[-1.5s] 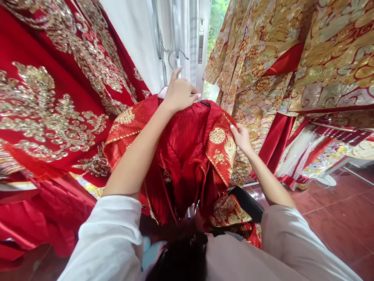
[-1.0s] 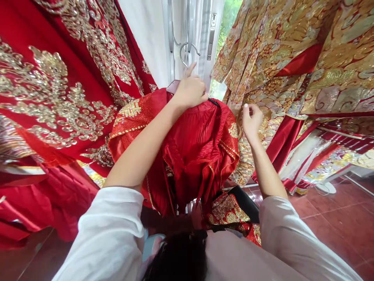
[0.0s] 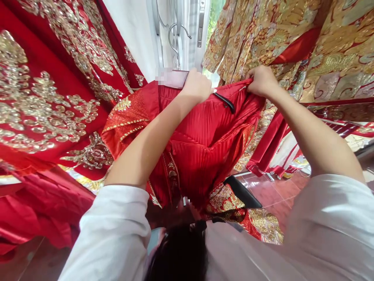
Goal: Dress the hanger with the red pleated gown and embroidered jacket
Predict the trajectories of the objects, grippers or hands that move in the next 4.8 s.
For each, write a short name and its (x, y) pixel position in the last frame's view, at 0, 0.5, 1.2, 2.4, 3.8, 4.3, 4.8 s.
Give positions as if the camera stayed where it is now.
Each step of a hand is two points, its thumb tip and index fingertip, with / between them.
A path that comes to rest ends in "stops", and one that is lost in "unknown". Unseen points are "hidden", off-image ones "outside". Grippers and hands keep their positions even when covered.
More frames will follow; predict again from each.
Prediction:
red pleated gown: (187, 144) (180, 145) (175, 148) (188, 144) (182, 146) (184, 145) (185, 151)
left hand: (215, 90)/(207, 93) (215, 90)/(209, 90) (149, 84)/(142, 97) (152, 88)/(146, 102) (139, 91)/(135, 107) (207, 82)/(203, 90) (208, 83)/(205, 89)
right hand: (242, 84)/(244, 87) (208, 117)/(203, 115) (216, 125)/(219, 129) (245, 78)/(256, 90) (231, 93)/(224, 97) (225, 111)/(224, 113) (233, 85)/(239, 87)

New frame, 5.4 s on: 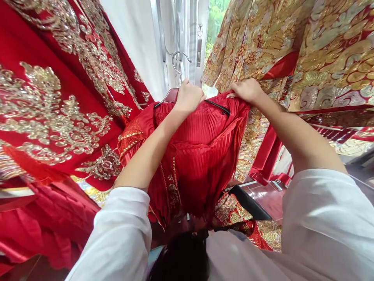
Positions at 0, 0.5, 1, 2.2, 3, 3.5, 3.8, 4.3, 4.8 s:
left hand: (204, 97)/(199, 100) (207, 96)/(201, 98) (209, 97)/(203, 102) (156, 104)/(152, 117) (144, 94)/(135, 109) (147, 103)/(149, 111) (157, 104)/(154, 104) (151, 108)/(148, 116) (146, 118)/(139, 120)
right hand: (227, 94)/(234, 91) (235, 83)/(244, 74) (206, 125)/(202, 124) unknown

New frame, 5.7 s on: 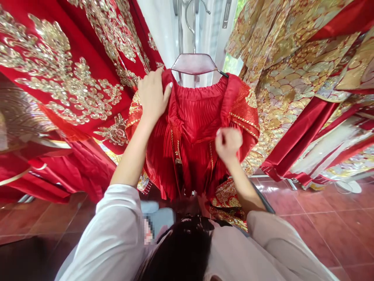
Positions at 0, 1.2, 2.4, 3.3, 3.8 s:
left hand: (172, 83)/(163, 72) (194, 169)/(195, 173) (193, 169)/(194, 167) (193, 172)/(195, 170) (190, 148)/(195, 156)
right hand: (218, 131)/(216, 132) (188, 165)/(189, 172) (190, 131)/(193, 141) (197, 148)/(198, 155) (193, 158)/(196, 161)

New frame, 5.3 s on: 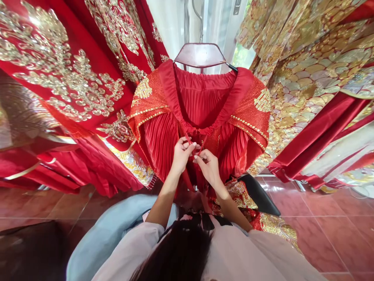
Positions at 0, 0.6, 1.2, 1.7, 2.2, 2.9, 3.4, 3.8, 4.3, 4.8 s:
left hand: (195, 143)/(188, 141) (170, 150)/(164, 148) (201, 147)/(193, 154) (168, 100)/(167, 96) (196, 120)/(196, 123) (173, 90)/(164, 91) (186, 87)/(184, 89) (201, 104)/(200, 106) (193, 108)/(194, 108) (194, 100)/(191, 104)
right hand: (196, 156)/(198, 159) (200, 157)/(203, 160) (206, 152)/(201, 151) (239, 117)/(236, 121) (214, 114)/(210, 117) (233, 96)/(237, 100) (210, 112)/(208, 113) (207, 104)/(200, 96) (215, 106)/(215, 106) (216, 96)/(218, 103)

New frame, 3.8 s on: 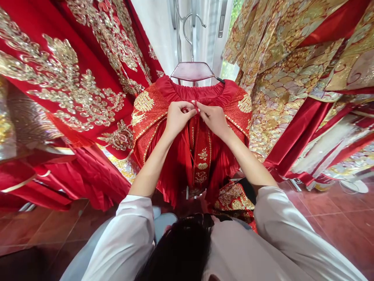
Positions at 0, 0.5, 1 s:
left hand: (195, 112)/(195, 113) (188, 115)/(189, 115) (188, 108)/(186, 112)
right hand: (200, 111)/(194, 105) (208, 113)/(207, 113) (208, 104)/(209, 110)

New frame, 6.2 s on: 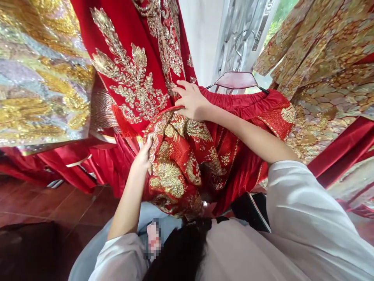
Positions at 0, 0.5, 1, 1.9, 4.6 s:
red jacket with gold embroidery: (178, 160) (186, 158) (207, 139) (218, 151) (192, 135)
left hand: (156, 136)/(161, 139) (168, 108)/(173, 120) (233, 63)/(227, 74) (232, 95)/(231, 98) (229, 88)/(230, 87)
right hand: (176, 112)/(178, 112) (190, 120)/(200, 124) (236, 109)/(236, 118) (250, 114)/(241, 117) (231, 84)/(230, 82)

